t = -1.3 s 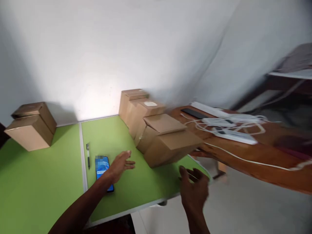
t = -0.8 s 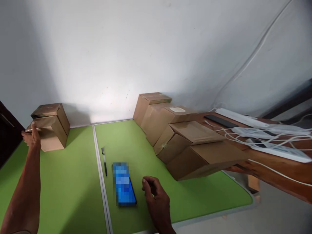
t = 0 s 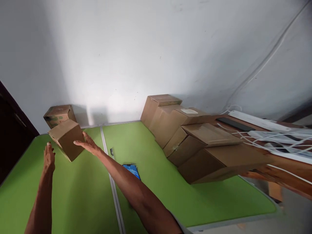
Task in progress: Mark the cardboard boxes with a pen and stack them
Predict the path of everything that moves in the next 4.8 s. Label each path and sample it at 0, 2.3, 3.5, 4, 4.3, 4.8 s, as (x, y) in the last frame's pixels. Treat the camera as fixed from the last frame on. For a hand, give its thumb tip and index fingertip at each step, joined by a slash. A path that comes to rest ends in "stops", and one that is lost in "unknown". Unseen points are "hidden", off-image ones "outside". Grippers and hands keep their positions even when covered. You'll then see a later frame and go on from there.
brown cardboard box with black corner mark: (67, 139) (118, 185) (111, 195) (106, 194) (102, 194) (109, 192)
left hand: (51, 139)/(55, 140) (105, 185)/(95, 181) (105, 175)/(75, 156) (100, 174)/(85, 165) (91, 176)/(77, 164) (103, 175)/(89, 163)
right hand: (71, 142)/(81, 131) (134, 153)/(132, 174) (111, 168)/(116, 144) (97, 175)/(106, 144) (94, 167)/(98, 145) (106, 159)/(109, 153)

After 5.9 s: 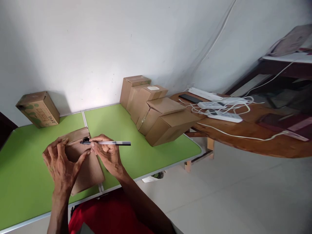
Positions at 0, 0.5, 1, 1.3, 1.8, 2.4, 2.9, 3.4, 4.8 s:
black and clear pen: (107, 143) (117, 142) (100, 130) (94, 130) (98, 137) stops
smartphone: (120, 151) (120, 151) (120, 151) (120, 151) (111, 152) (112, 154) (111, 153) (96, 157) (112, 146)
left hand: (85, 148)/(69, 140) (86, 149)/(69, 140) (87, 148)/(68, 139) (84, 148)/(67, 138) (87, 150)/(68, 140) (86, 149)/(67, 138) (81, 146)/(68, 139) (81, 150)/(68, 141) (77, 154)/(49, 140)
right hand: (91, 143)/(87, 143) (97, 143)/(98, 148) (94, 134)/(97, 137) (89, 141)/(92, 137) (103, 153)/(111, 144) (105, 158)/(110, 154) (100, 167)/(96, 147) (97, 169)/(90, 152) (88, 159)/(91, 141)

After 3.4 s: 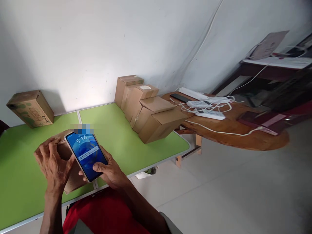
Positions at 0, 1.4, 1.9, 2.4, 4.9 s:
brown cardboard box with black corner mark: hidden (71, 159) (72, 152) (191, 174) (177, 141)
green-printed cardboard box: (31, 109) (31, 109) (31, 109) hidden (30, 165)
smartphone: (87, 154) (106, 147) stops
left hand: (74, 149)/(61, 140) (70, 153)/(42, 140) unknown
right hand: (90, 167)/(84, 150) (83, 158)/(85, 140) (99, 146)/(89, 135) (287, 172)/(190, 154) (54, 177)/(59, 149)

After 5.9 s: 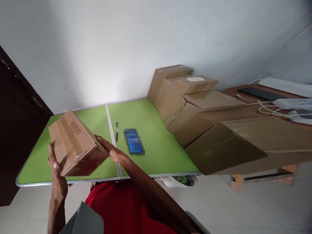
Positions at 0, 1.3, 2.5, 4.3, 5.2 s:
green-printed cardboard box: (77, 144) (77, 142) (92, 150) (87, 154) (94, 154)
black and clear pen: (117, 131) (117, 131) hidden (130, 111) (111, 151)
right hand: (95, 137)/(88, 140) (92, 138)/(88, 131) (94, 134)/(106, 114) (121, 112)/(118, 115) (105, 144)/(95, 137)

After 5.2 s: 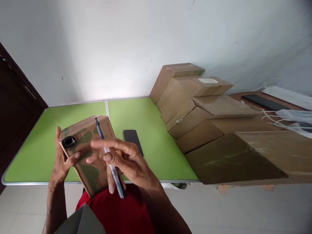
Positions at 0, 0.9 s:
black and clear pen: (110, 157) (114, 144)
right hand: (105, 155)/(92, 142) (94, 145)/(91, 143)

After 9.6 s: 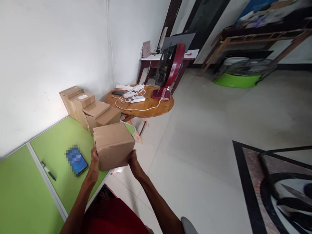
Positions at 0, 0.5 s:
brown cardboard box with black corner mark: (114, 146) (79, 163)
right hand: (134, 149)/(119, 144) (108, 150)/(89, 150)

